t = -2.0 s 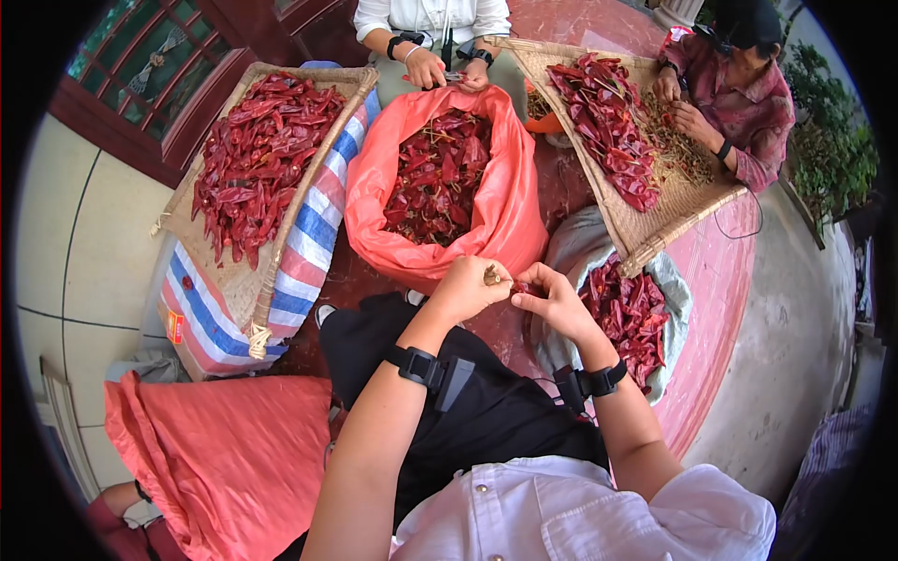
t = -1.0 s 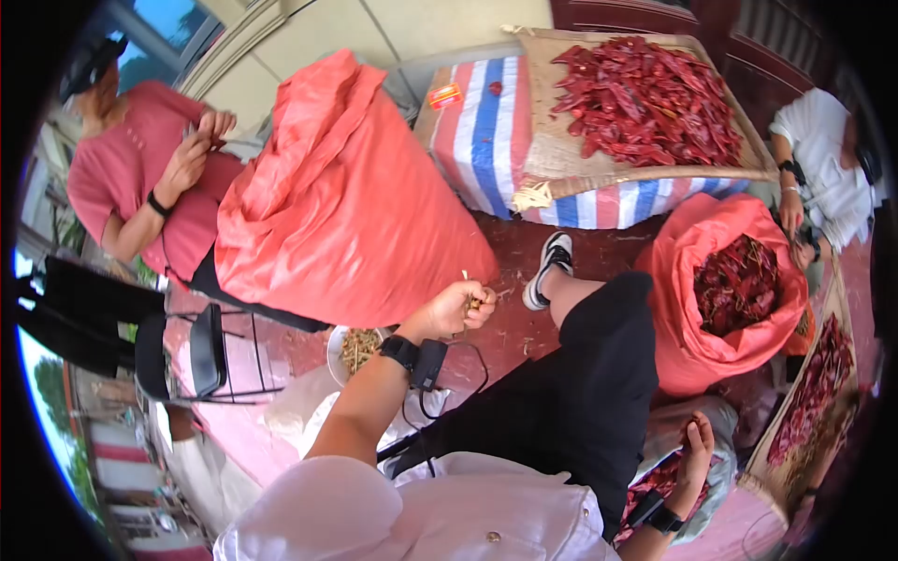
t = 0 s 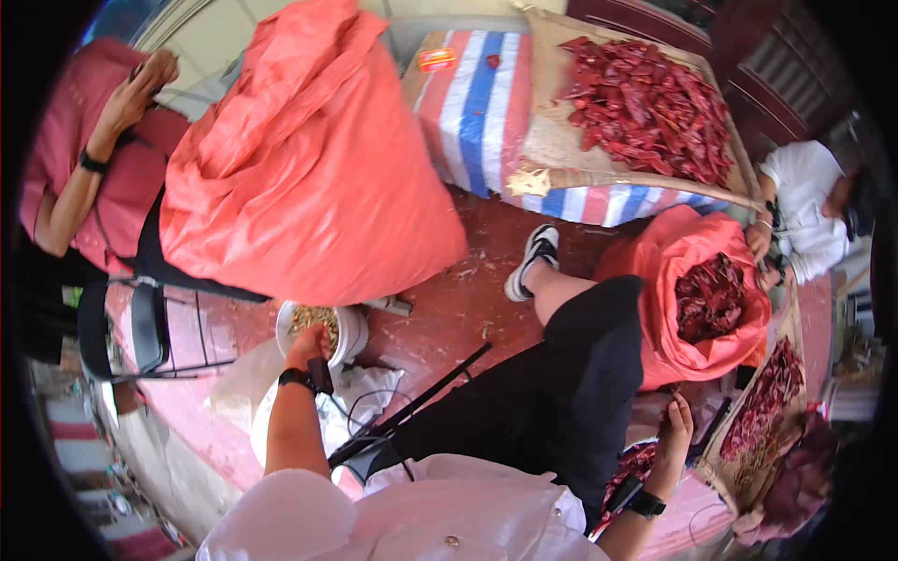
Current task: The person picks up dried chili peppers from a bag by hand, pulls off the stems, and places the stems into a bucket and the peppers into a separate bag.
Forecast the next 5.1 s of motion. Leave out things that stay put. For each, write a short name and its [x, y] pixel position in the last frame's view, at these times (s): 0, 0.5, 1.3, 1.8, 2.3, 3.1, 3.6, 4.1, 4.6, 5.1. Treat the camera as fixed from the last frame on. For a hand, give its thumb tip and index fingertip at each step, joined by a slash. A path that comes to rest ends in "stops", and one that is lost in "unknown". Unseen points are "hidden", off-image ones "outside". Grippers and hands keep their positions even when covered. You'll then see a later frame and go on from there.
small dried red chili pepper: [676, 427] [680, 430] [693, 448] [694, 446] [691, 454] [635, 478] hidden hidden hidden hidden
grey-green woven sack: [652, 456] [652, 456] [652, 456] [652, 456] [652, 456] [652, 456] [652, 456] [650, 466] [657, 471] [648, 479]
left hand: [319, 319]/[323, 328] [550, 240]/[546, 265] [699, 440]/[698, 438] [699, 441]/[699, 439] [704, 425]/[701, 425] [717, 354]/[708, 360] [712, 361]/[704, 367] stops
right hand: [675, 403]/[675, 393] [673, 437]/[685, 421] [687, 449]/[695, 449] [688, 448]/[698, 447] [687, 457]/[698, 450] [625, 476]/[637, 473] [605, 459]/[622, 448] [658, 431]/[658, 428] [678, 459]/[676, 450] [663, 462]/[669, 465]

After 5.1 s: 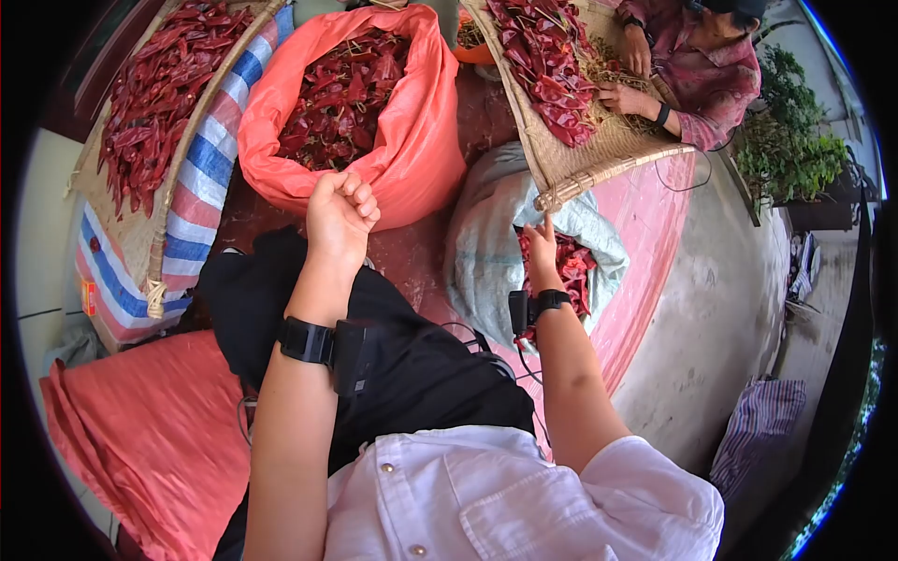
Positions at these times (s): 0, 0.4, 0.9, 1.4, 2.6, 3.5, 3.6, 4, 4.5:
left hand: [346, 172]/[344, 191] [354, 170]/[352, 188] [372, 166]/[372, 186] [361, 171]/[359, 187] [379, 170]/[378, 187] [377, 171]/[377, 187] [374, 172]/[374, 188] stops
right hand: [528, 223]/[544, 211] [582, 224]/[577, 229] [580, 203]/[587, 192] [496, 246]/[497, 236] [544, 225]/[548, 226] [491, 296]/[516, 271] [501, 314]/[506, 296] [504, 308]/[512, 307] [499, 314]/[501, 314]

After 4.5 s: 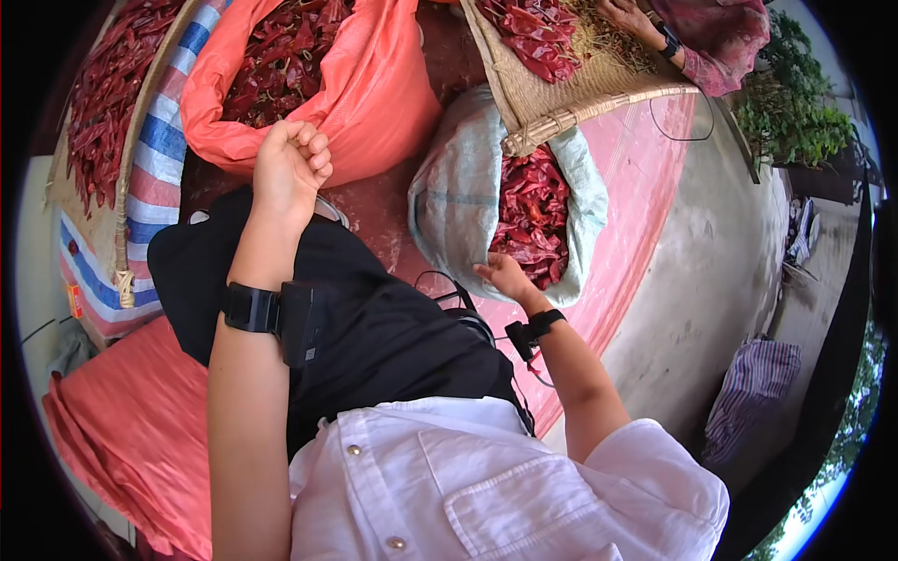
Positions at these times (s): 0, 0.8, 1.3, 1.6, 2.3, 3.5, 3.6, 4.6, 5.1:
grey-green woven sack: [509, 201] [514, 204] [517, 206] [512, 205] [486, 208] stops
dried red chili pepper: hidden hidden hidden hidden hidden hidden hidden [249, 96] [285, 129]
left hand: [302, 122]/[297, 141] [313, 124]/[315, 139] [312, 125]/[312, 142] [314, 124]/[314, 141] [306, 121]/[304, 141] [313, 116]/[323, 134] [329, 124]/[332, 121] [242, 103]/[263, 88] [288, 122]/[305, 117]
right hand: [475, 267]/[478, 267] [588, 267]/[582, 263] [609, 276]/[597, 271] [597, 281]/[627, 286] [484, 239]/[487, 228] [427, 198]/[416, 187] [393, 170]/[383, 158] [257, 103]/[246, 74] [295, 172]/[253, 146]

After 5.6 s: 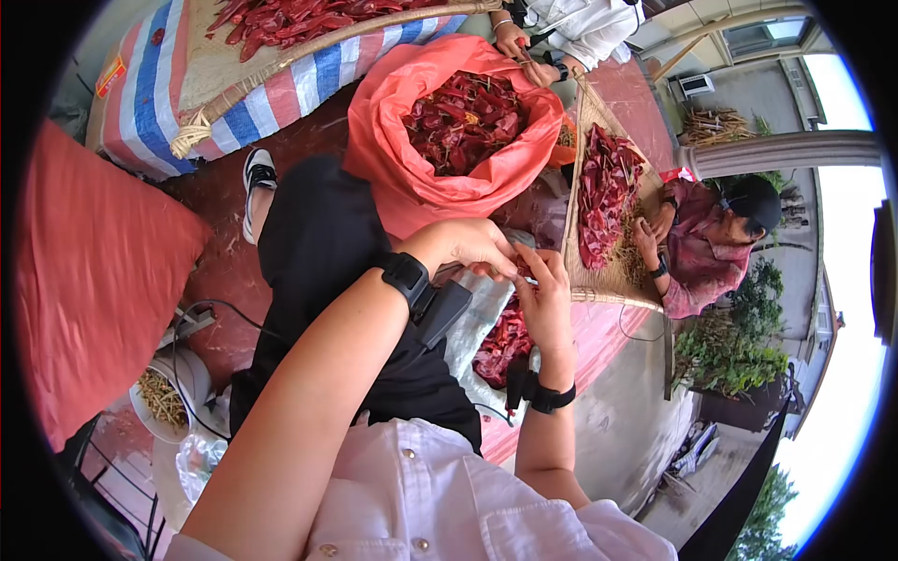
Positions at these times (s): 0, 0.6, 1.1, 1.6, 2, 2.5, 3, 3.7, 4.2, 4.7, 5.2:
dried red chili pepper: [521, 266] [520, 277] [519, 283] [520, 313] hidden hidden hidden hidden hidden hidden hidden
long dried red chili pepper: hidden hidden hidden hidden hidden hidden hidden [540, 131] [506, 172] [496, 219] [490, 257]
left hand: [515, 270]/[511, 274] [510, 276]/[501, 274] [521, 261]/[514, 262] [506, 234]/[498, 237] [513, 210]/[508, 217] [442, 138]/[446, 134] [453, 149]/[453, 145] [465, 161]/[461, 151] [492, 157]/[494, 154] [502, 208]/[496, 211] [505, 212]/[495, 211]
right hand: [518, 278]/[524, 246] [522, 276]/[519, 266] [531, 263]/[522, 263] [534, 297]/[522, 292] [541, 323]/[529, 318] [498, 159]/[501, 143] [492, 181]/[503, 179] [529, 132]/[529, 137] [517, 182]/[497, 177] [493, 222]/[506, 206] [496, 224]/[493, 225]

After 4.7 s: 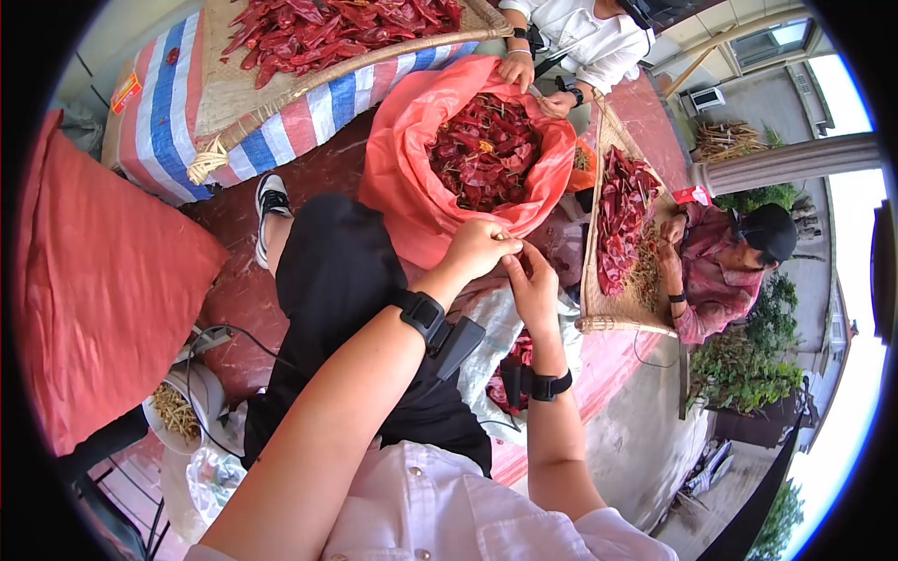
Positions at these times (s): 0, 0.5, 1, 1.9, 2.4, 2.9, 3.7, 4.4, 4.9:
long dried red chili pepper: [511, 254] [505, 292] [499, 302] hidden hidden hidden hidden hidden hidden
dried red chili pepper: hidden hidden hidden hidden hidden [488, 172] [529, 278] [528, 283] [537, 324]
small bunch of chili stems: hidden hidden hidden hidden [421, 156] [441, 172] [513, 250] [541, 260] [504, 251]
left hand: [517, 243]/[511, 245] [520, 248]/[509, 247] [518, 258]/[508, 265] [507, 213]/[512, 222] [444, 147]/[440, 143] [466, 165]/[457, 158] [531, 266]/[524, 269] [538, 262]/[528, 259] [515, 241]/[518, 245]
right hand: [507, 257]/[520, 241] [510, 260]/[507, 260] [509, 274]/[508, 275] [534, 340]/[545, 330] [489, 180]/[495, 157] [482, 185]/[494, 164] [521, 278]/[515, 265] [522, 273]/[514, 281] [530, 322]/[532, 315]

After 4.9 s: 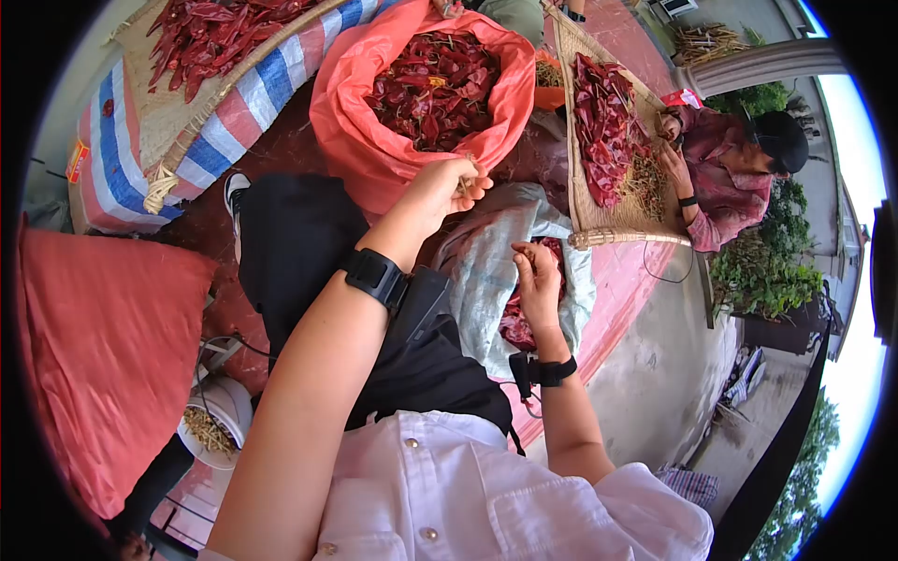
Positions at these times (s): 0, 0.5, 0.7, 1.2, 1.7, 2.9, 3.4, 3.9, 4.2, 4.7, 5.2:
dried red chili pepper: [526, 257] [517, 233] [516, 235] [517, 238] [511, 240] hidden hidden hidden hidden hidden hidden
dried red chili pepper: hidden hidden hidden hidden hidden hidden hidden [454, 106] [469, 98] [464, 129] [497, 188]
small bunch of chili stems: [466, 184] [490, 204] [493, 207] [501, 219] [501, 223] [382, 120] [365, 107] [373, 119] [398, 126] [430, 125] [478, 168]
left hand: [476, 170]/[480, 174] [511, 224]/[512, 220] [509, 224]/[507, 221] [514, 226]/[511, 221] [503, 231]/[500, 224] [409, 111]/[412, 100] [395, 88]/[388, 88] [403, 100]/[397, 99] [430, 120]/[422, 116] [455, 114]/[453, 100] [499, 171]/[495, 173]
right hand: [518, 256]/[518, 248] [509, 234]/[513, 231] [508, 235]/[512, 234] [510, 238]/[514, 240] [504, 242]/[505, 235] [497, 207]/[501, 186] [427, 129]/[429, 107] [460, 112]/[457, 103] [471, 107]/[472, 85] [474, 137]/[458, 118] [504, 178]/[487, 180]

